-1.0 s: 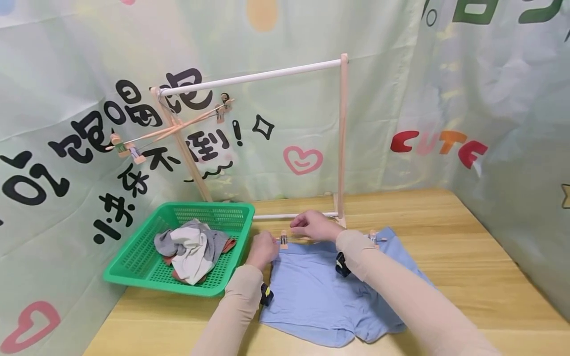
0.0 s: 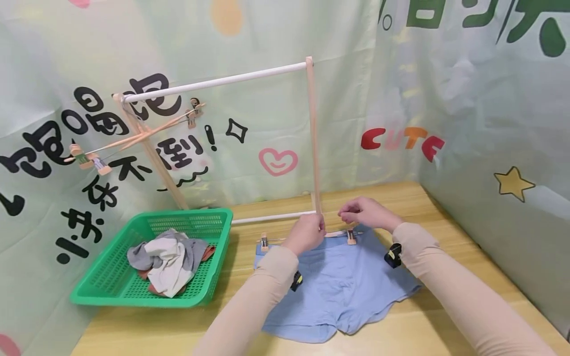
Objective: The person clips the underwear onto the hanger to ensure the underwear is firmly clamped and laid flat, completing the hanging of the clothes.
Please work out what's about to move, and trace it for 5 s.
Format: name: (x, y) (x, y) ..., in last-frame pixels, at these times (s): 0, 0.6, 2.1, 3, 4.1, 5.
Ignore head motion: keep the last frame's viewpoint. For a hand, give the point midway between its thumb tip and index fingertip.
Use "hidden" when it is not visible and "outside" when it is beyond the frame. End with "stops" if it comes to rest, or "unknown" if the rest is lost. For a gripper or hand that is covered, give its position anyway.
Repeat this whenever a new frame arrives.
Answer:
wooden clip hanger: (326, 235) (308, 239) (323, 234) (323, 232) (315, 232) (316, 233)
left hand: (328, 234) (356, 227) (351, 217) stops
right hand: (346, 218) (368, 225) (364, 233) (367, 234) (365, 230) (365, 228)

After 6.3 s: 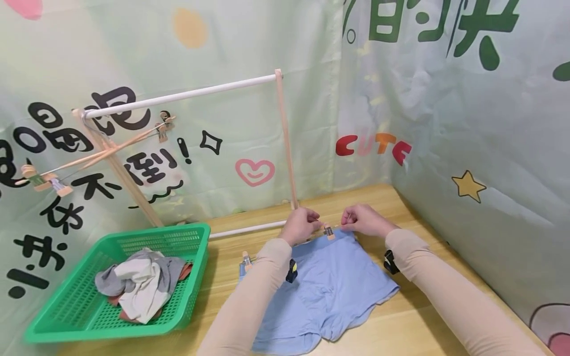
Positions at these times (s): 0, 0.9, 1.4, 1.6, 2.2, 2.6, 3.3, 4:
blue boxer shorts: (319, 287) (308, 290) (308, 291) (308, 290) (307, 290) (307, 288) (299, 281) (276, 259)
wooden clip hanger: (298, 242) (290, 244) (289, 246) (289, 246) (287, 238) (287, 236) (283, 227) (264, 211)
left hand: (326, 221) (266, 257) (265, 261) (262, 261) (262, 247) (264, 243) (261, 235) (239, 221)
right hand: (347, 228) (336, 233) (333, 232) (335, 232) (338, 232) (338, 230) (336, 220) (319, 199)

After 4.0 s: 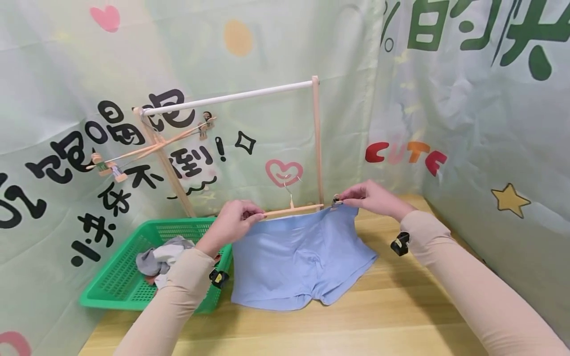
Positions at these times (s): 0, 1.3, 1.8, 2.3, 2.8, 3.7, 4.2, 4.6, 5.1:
blue boxer shorts: (301, 257) (249, 210) (252, 195) (256, 176) (268, 169) (282, 169) stops
wooden clip hanger: (292, 210) (243, 174) (249, 153) (254, 132) (267, 121) (284, 126) stops
left hand: (269, 218) (218, 186) (223, 166) (232, 143) (246, 130) (262, 135) (242, 134) (225, 152) (202, 189)
right hand: (346, 203) (324, 154) (325, 154) (325, 154) (326, 155) (325, 155) (325, 154) (325, 155) (327, 163)

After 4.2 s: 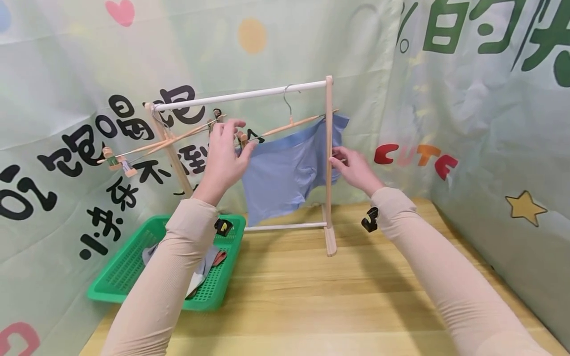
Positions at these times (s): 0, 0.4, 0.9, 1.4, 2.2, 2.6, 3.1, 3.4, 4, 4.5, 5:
grey briefs with white waistband: (203, 267) (203, 267) (203, 267) (203, 267) (203, 267) (203, 267) (189, 257) (194, 258) (190, 254) (195, 238) (234, 234)
left hand: (254, 133) (236, 151) (212, 187) (195, 215) (177, 235) (180, 239) (187, 255) (190, 259) (201, 244) (214, 226) (243, 218)
right hand: (335, 155) (335, 156) (338, 164) (333, 178) (294, 222) (280, 249) (281, 257) (284, 261) (285, 261) (279, 253) (274, 235)

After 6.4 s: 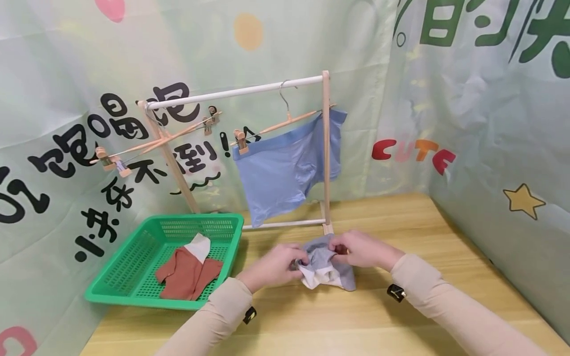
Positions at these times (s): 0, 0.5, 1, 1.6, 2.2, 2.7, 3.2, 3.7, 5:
grey briefs with white waistband: (324, 265) (320, 269) (318, 269) (315, 261) (317, 266) (313, 261) (309, 255) (316, 249) (314, 253)
left hand: (311, 273) (301, 287) (293, 260) (279, 241) (287, 287) (284, 252) (294, 295) (279, 249) (269, 270)
right hand: (340, 263) (340, 276) (339, 243) (348, 228) (362, 270) (351, 237) (355, 277) (359, 233) (365, 250)

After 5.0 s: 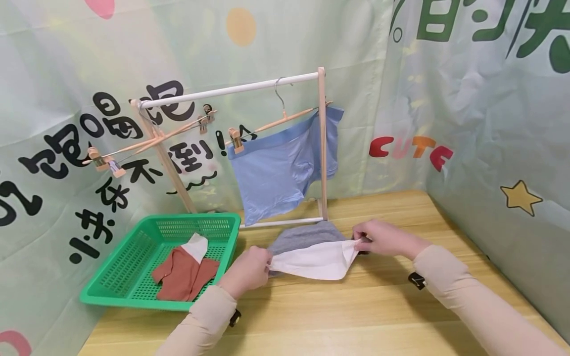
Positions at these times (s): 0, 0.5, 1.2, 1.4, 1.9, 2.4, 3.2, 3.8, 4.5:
grey briefs with white waistband: (312, 252) (314, 248) (331, 249) (331, 272) (333, 275) (334, 274) (332, 275) (331, 281) (334, 288)
left hand: (266, 270) (259, 251) (263, 210) (281, 227) (286, 308) (284, 291) (320, 316) (309, 310) (274, 294)
right hand: (362, 249) (369, 232) (381, 202) (373, 215) (385, 275) (384, 278) (379, 288) (380, 289) (388, 287)

